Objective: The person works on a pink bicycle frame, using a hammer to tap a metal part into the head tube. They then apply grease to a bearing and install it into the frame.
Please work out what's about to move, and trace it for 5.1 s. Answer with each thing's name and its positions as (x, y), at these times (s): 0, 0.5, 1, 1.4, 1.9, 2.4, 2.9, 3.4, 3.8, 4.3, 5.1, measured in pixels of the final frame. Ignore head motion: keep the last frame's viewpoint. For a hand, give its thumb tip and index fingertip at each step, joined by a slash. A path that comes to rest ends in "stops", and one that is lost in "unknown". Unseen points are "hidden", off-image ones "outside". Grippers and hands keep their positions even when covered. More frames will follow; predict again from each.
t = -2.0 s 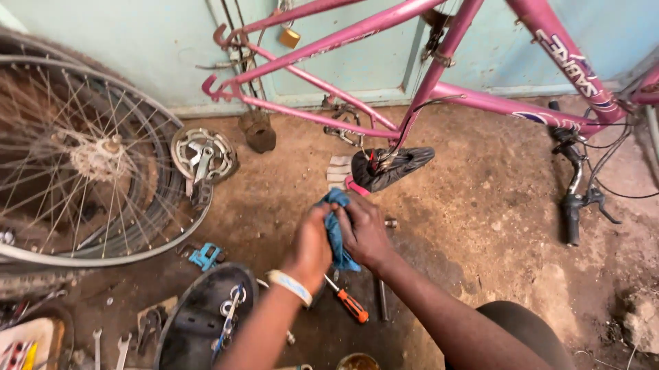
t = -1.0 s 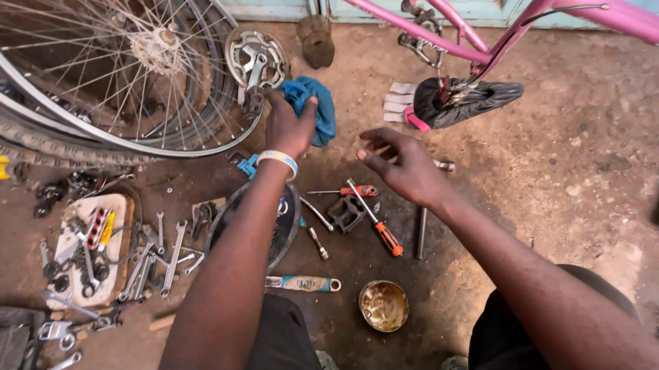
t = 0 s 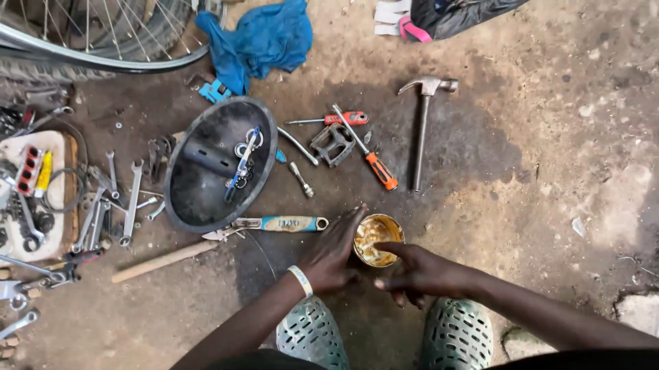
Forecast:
round tin of grease: (378, 239) (381, 236) (384, 235) (386, 236) (386, 238) (388, 240) (389, 240) (379, 238) (390, 224) stops
left hand: (361, 276)/(365, 205) (377, 273)/(364, 201) (376, 266)/(367, 204) (371, 267)/(368, 205) (379, 262)/(366, 209) (387, 271)/(373, 215) (389, 268)/(373, 215) (375, 263)/(349, 198) (291, 177)/(276, 147) (230, 154)/(241, 121) outside
right hand: (378, 286)/(375, 250) (351, 267)/(357, 229) (364, 259)/(362, 234) (363, 264)/(358, 232) (373, 264)/(364, 239) (362, 262)/(354, 229) (371, 272)/(359, 241) (390, 256)/(374, 239) (416, 231)/(395, 223) (445, 222)/(414, 208) unknown

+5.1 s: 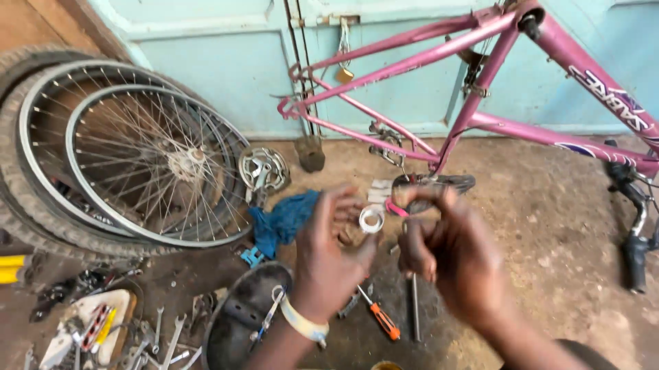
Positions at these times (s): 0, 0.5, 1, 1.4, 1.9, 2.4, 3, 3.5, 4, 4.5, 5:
round tin of grease: (386, 366) (386, 366) (386, 366) (386, 366) (386, 366) (386, 366) (386, 366) (386, 366) outside stops
silver bearing cup: (372, 218) (379, 221) (378, 222) (369, 222) (371, 227) (372, 223) (391, 243) (373, 356) outside stops
left hand: (373, 239)/(359, 200) (376, 233)/(371, 193) (373, 231)/(370, 199) (367, 229)/(364, 204) (361, 233)/(365, 213) (377, 237)/(357, 200) (385, 245)/(396, 203) (365, 353)/(370, 328) outside/(364, 353) outside/(366, 356) outside/(366, 357)
right hand: (440, 201)/(397, 209) (425, 252)/(397, 228) (410, 263)/(396, 234) (399, 283)/(382, 226) (390, 287)/(380, 227) (397, 283)/(387, 223) (414, 307)/(401, 250) outside outside outside outside

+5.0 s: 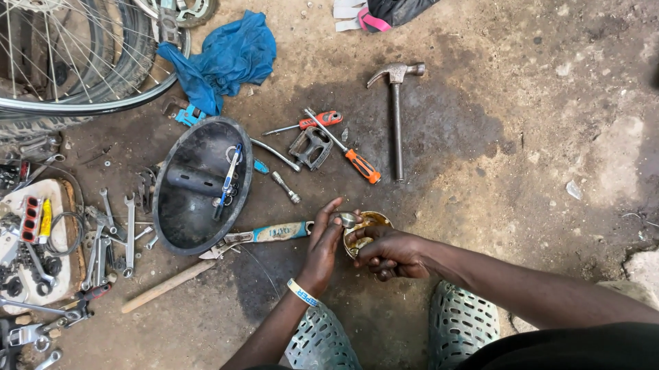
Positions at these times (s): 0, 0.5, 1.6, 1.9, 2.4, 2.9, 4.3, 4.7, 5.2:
silver bearing cup: (347, 220) (346, 217) (363, 223) (360, 219) (358, 218) (354, 215) (351, 221) (333, 213) (339, 232)
left hand: (339, 220)/(340, 199) (343, 224)/(339, 199) (361, 235)/(358, 215) (358, 231)/(353, 211) (354, 228)/(352, 213) (347, 217)/(358, 202) (344, 207)/(360, 212) (322, 204)/(338, 202) (326, 221)/(341, 221)
right hand: (356, 266)/(346, 243) (403, 239)/(383, 230) (387, 274)/(369, 230) (383, 270)/(368, 224) (383, 280)/(363, 232) (374, 269)/(364, 221) (369, 273)/(357, 223) (382, 270)/(372, 231) (374, 259)/(347, 246)

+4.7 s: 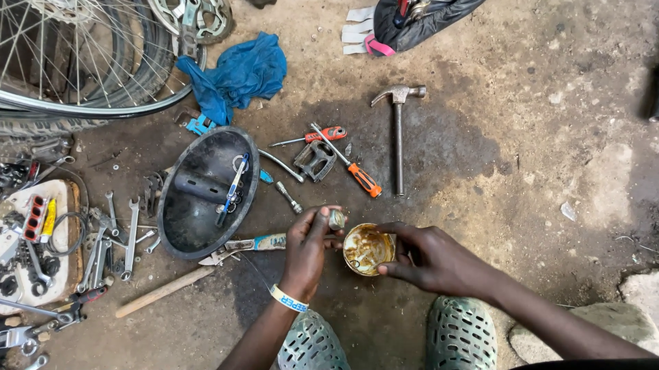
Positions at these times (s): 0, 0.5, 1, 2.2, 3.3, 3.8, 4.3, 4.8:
silver bearing cup: (336, 219) (340, 239) (341, 240) (354, 228) (351, 220) (351, 233) (255, 197) (178, 202)
left hand: (325, 210)/(340, 208) (328, 228)/(342, 229) (329, 229)/(344, 231) (351, 227)/(360, 215) (351, 234)/(341, 213) (355, 238)/(350, 229) (257, 202)/(247, 191) (166, 204)/(175, 193)
right hand: (381, 274)/(373, 238) (373, 267)/(347, 254) (374, 266)/(348, 259) (385, 266)/(360, 233) (373, 273)/(365, 222) (385, 270)/(352, 232) (372, 262)/(343, 235) (223, 207)/(233, 197)

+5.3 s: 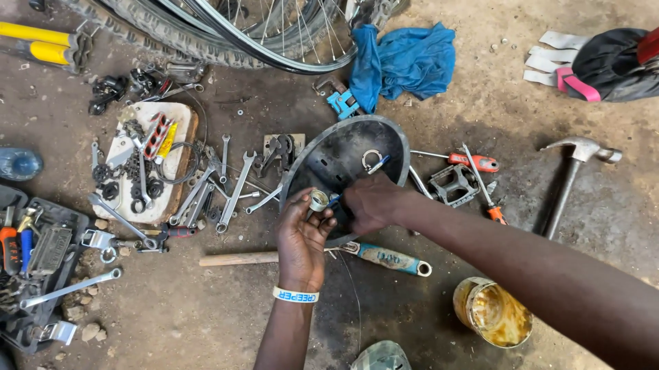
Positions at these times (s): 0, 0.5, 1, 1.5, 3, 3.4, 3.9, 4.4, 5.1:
silver bearing cup: (318, 199) (342, 195) (339, 202) (323, 181) outside (551, 183) (627, 207) outside outside
black oval basin: (347, 175) (372, 192) (374, 198) (365, 191) (372, 201) stops
left hand: (308, 200)/(313, 191) (328, 199)/(337, 180) (329, 205)/(333, 189) (316, 183)/(316, 170) outside (546, 187)/(537, 176) (608, 198)/(626, 202) outside outside
right hand: (347, 227)/(362, 216) (378, 251)/(379, 241) (385, 221)/(383, 212) (374, 230)/(374, 216) outside outside outside outside outside

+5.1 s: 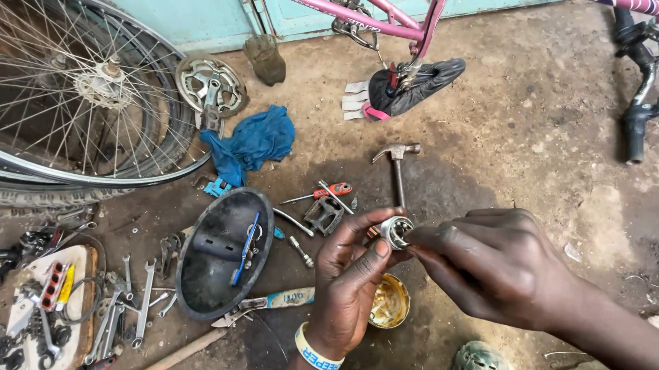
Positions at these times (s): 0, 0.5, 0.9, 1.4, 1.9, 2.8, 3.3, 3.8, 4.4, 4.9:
silver bearing cup: (396, 232) (393, 234) (382, 228) (350, 246) (357, 277) (360, 277) (359, 277) (370, 270) stops
caged ball bearing ring: (402, 232) (394, 233) (382, 228) (351, 245) (358, 276) (361, 275) (360, 276) (372, 270) stops
left hand: (386, 244)/(390, 214) (381, 246)/(383, 215) (373, 243)/(372, 210) (346, 251)/(343, 233) (354, 280)/(351, 266) (358, 277)/(358, 267) (356, 279)/(355, 267) (367, 281)/(364, 260) (375, 282)/(365, 264) (376, 282)/(366, 271)
right hand: (421, 256)/(417, 243) (417, 258)/(399, 234) (402, 271)/(396, 229) (408, 325)/(393, 287) (376, 339)/(384, 298) (374, 318)/(381, 276) (383, 302)/(385, 278) (398, 312)/(391, 279) (397, 315)/(386, 276) (393, 320)/(378, 269)

